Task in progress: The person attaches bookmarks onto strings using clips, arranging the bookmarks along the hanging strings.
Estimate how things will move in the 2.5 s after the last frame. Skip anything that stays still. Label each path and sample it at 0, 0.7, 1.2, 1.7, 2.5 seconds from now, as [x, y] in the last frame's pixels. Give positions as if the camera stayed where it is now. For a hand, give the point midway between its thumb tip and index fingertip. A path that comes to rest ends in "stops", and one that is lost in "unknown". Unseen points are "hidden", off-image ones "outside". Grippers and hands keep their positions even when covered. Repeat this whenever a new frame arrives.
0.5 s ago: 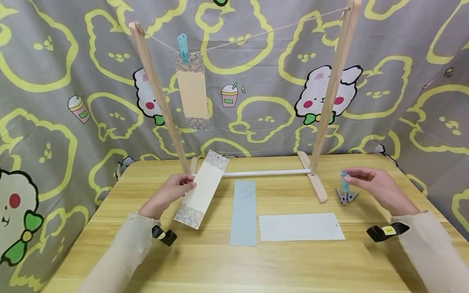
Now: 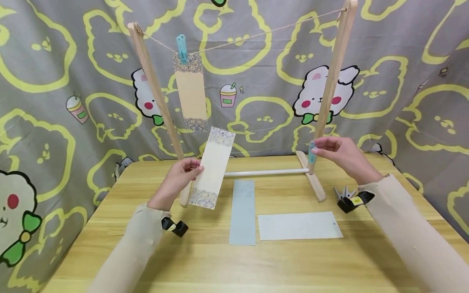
cream bookmark with patterned ends: [213, 168] [221, 143] [224, 131] [227, 122] [223, 108]
teal clothespin: [311, 154] [278, 111] [263, 84] [245, 56] [216, 27]
left hand: [202, 168] [210, 146] [212, 134] [214, 125] [211, 112]
right hand: [314, 147] [278, 103] [263, 75] [244, 44] [216, 12]

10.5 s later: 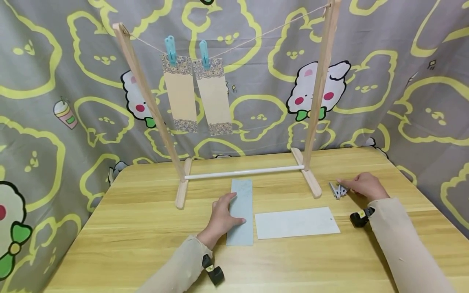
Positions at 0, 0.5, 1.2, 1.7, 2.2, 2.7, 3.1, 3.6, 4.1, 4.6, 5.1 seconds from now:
gray-blue bookmark: [241, 212] [246, 213] [240, 212] [238, 207] [238, 193] [244, 172] [247, 159] [248, 146] [249, 133] [249, 122] [246, 117]
gray clothespin: [342, 190] [346, 191] [344, 180] [332, 167] [322, 155] [310, 141] [300, 123] [286, 96] [270, 79] [260, 60] [249, 40]
left hand: [240, 208] [239, 211] [233, 208] [230, 203] [230, 190] [234, 173] [235, 163] [237, 152] [238, 139] [238, 130] [236, 126]
right hand: [350, 186] [352, 189] [347, 171] [338, 159] [327, 146] [313, 133] [303, 116] [289, 86] [272, 69] [262, 46] [250, 25]

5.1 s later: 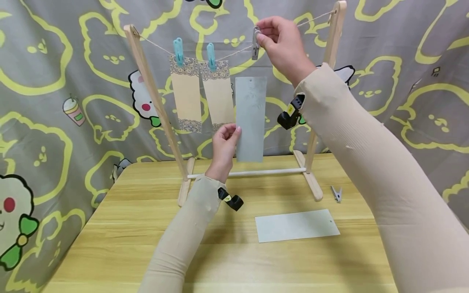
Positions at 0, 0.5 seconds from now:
gray clothespin: [256, 44] [246, 30]
right hand: [257, 29] [249, 15]

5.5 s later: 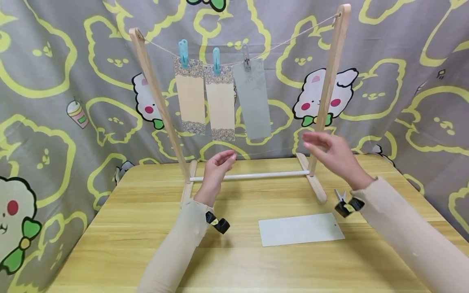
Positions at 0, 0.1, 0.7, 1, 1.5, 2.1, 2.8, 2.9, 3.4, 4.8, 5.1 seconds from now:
left hand: [235, 154] [236, 156] [252, 176] [263, 187] [279, 205] [288, 219] [293, 229] [293, 232] [292, 236] [289, 240] [286, 237]
right hand: [304, 139] [309, 145] [343, 173] [353, 182] [352, 192] [341, 194] [340, 196] [341, 197] [341, 197] [338, 190] [340, 187]

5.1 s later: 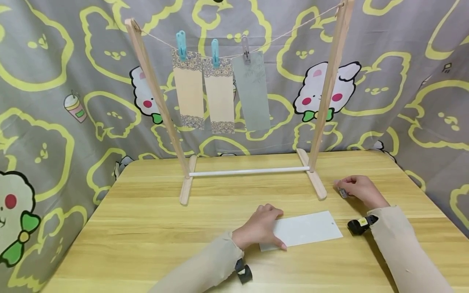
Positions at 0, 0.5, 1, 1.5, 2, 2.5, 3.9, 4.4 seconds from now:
pale white bookmark: [300, 231] [300, 231] [300, 232] [301, 232] [297, 226] [289, 225] [273, 154] [274, 134]
gray clothespin: [342, 191] [344, 182] [344, 179] [343, 179] [340, 173] [333, 162] [317, 106] [306, 85]
left hand: [285, 233] [280, 237] [281, 238] [281, 238] [285, 225] [275, 220] [260, 166] [261, 148]
right hand: [340, 184] [346, 176] [345, 172] [344, 172] [341, 167] [334, 155] [319, 99] [309, 75]

